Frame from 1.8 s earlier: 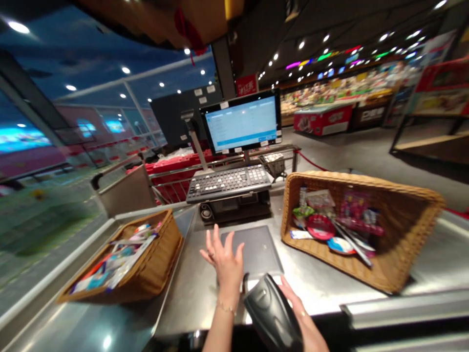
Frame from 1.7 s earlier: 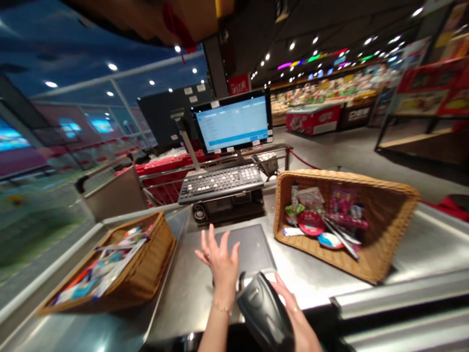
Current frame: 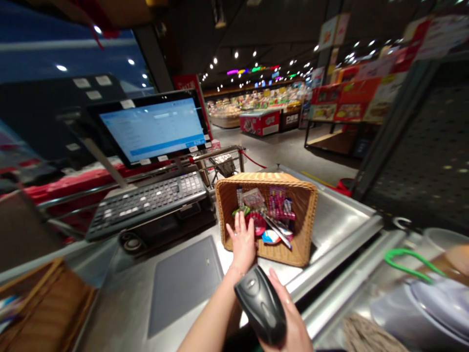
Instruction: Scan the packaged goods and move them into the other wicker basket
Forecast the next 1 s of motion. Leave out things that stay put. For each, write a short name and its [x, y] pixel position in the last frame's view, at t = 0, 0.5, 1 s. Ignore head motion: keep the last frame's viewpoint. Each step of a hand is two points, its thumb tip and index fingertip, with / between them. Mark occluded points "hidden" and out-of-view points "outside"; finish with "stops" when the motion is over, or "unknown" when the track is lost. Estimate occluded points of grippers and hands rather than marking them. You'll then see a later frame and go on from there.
left hand: [249, 239]/[252, 221] [259, 234]/[250, 225] [253, 240]/[247, 219]
right hand: [263, 319]/[259, 286] [267, 311]/[265, 277] [263, 315]/[262, 278]

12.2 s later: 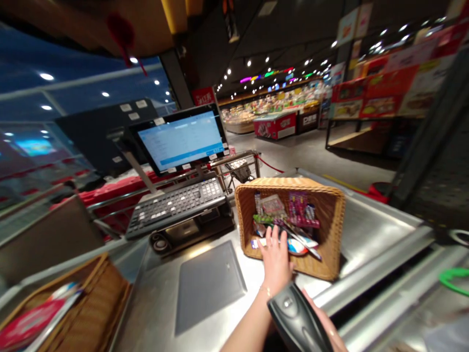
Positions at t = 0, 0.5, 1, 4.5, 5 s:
blue and white egg-shaped package: [295, 246] [297, 246] [299, 248] [175, 311] [169, 308]
left hand: [291, 261]/[285, 232] [293, 257]/[292, 238] [295, 252]/[291, 243] [170, 323]/[173, 312] [167, 319]/[166, 306]

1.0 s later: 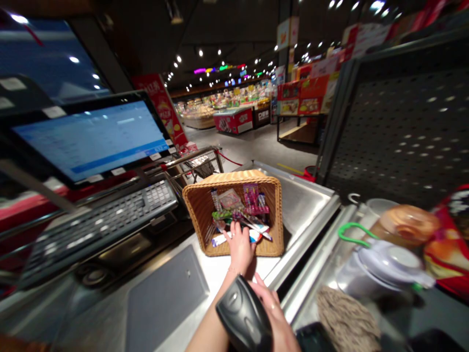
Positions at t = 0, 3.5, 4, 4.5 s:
black handheld barcode scanner: [244, 315] hidden hidden outside
blue and white egg-shaped package: [254, 236] outside outside outside
left hand: [252, 240]/[248, 232] outside outside outside

